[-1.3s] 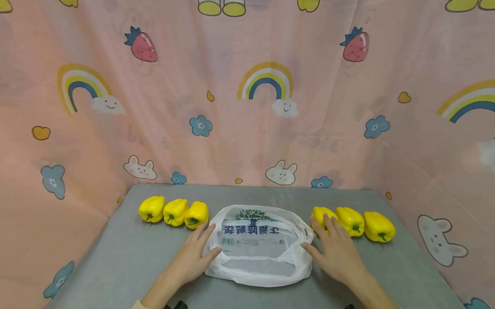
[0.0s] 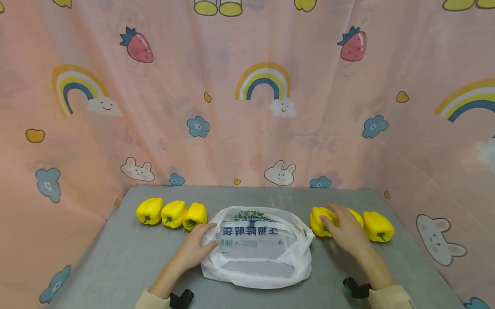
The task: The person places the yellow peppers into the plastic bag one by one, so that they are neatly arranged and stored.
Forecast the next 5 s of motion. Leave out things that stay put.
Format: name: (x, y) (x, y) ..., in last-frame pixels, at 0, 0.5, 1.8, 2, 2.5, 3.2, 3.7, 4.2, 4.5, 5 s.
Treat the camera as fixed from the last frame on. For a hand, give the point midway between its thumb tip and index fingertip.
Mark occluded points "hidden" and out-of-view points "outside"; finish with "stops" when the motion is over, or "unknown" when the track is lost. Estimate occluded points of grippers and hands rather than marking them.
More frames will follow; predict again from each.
yellow bell pepper: (323, 221) (323, 222) (318, 215) (317, 211) (308, 205) (284, 208) (267, 212) (253, 216) (246, 221) (237, 224)
right hand: (329, 209) (326, 209) (320, 207) (320, 202) (311, 197) (286, 200) (269, 204) (255, 207) (248, 212) (239, 214)

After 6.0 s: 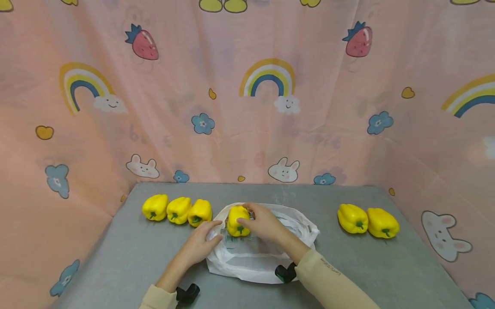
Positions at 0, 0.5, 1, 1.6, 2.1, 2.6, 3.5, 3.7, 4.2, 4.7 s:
yellow bell pepper: (353, 219) (353, 219) (353, 219) (353, 219) (353, 219) (353, 219) (349, 218) (347, 218) (344, 218) (334, 216)
right hand: (247, 212) (262, 211) (281, 209) (311, 208) (338, 205) (353, 203) (352, 209) (349, 210) (343, 210) (334, 207)

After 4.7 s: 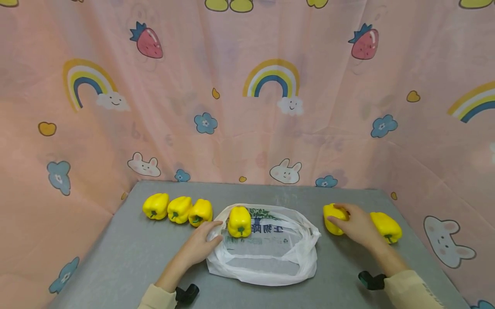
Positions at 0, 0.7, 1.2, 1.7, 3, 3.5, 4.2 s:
yellow bell pepper: (336, 219) (319, 210) (302, 207) (284, 209) (263, 223) stops
right hand: (336, 210) (322, 200) (305, 199) (288, 201) (267, 213) (276, 210) (307, 204)

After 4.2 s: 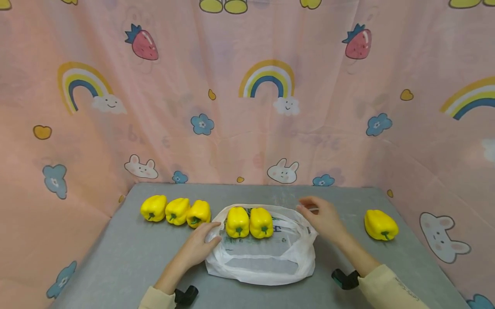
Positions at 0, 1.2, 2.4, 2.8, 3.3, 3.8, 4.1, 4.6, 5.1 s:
yellow bell pepper: (381, 225) (381, 225) (379, 225) (378, 225) (372, 221) (357, 217) (349, 214) (335, 207) (320, 203)
right hand: (305, 203) (370, 205) (383, 213) (381, 214) (375, 211) (361, 207) (351, 205) (338, 200) (324, 197)

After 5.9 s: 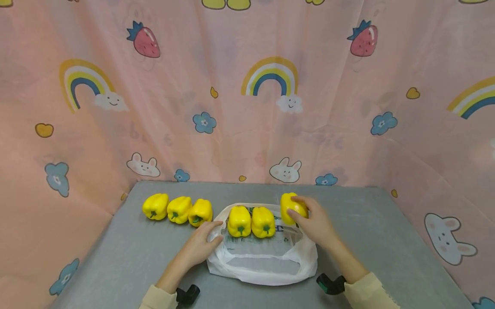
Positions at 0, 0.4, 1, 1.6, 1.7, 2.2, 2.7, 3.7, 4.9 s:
yellow bell pepper: (293, 209) (288, 216) (286, 221) stops
right hand: (297, 203) (291, 210) (289, 212) (293, 210) (295, 211) (308, 216) (306, 226) (307, 230) (306, 231)

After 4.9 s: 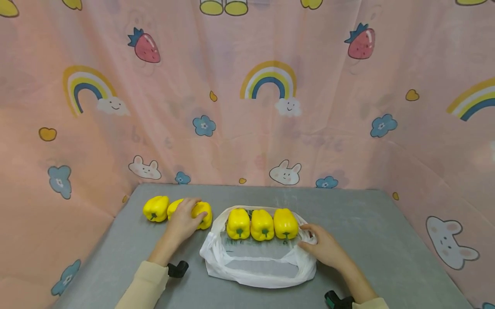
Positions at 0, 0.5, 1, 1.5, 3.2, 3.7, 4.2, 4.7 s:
yellow bell pepper: (201, 215) (201, 215) (201, 216) (205, 216) (206, 211) (218, 211) (234, 218) (250, 227)
left hand: (213, 206) (215, 209) (214, 208) (219, 210) (221, 205) (234, 208) (249, 215) (266, 224)

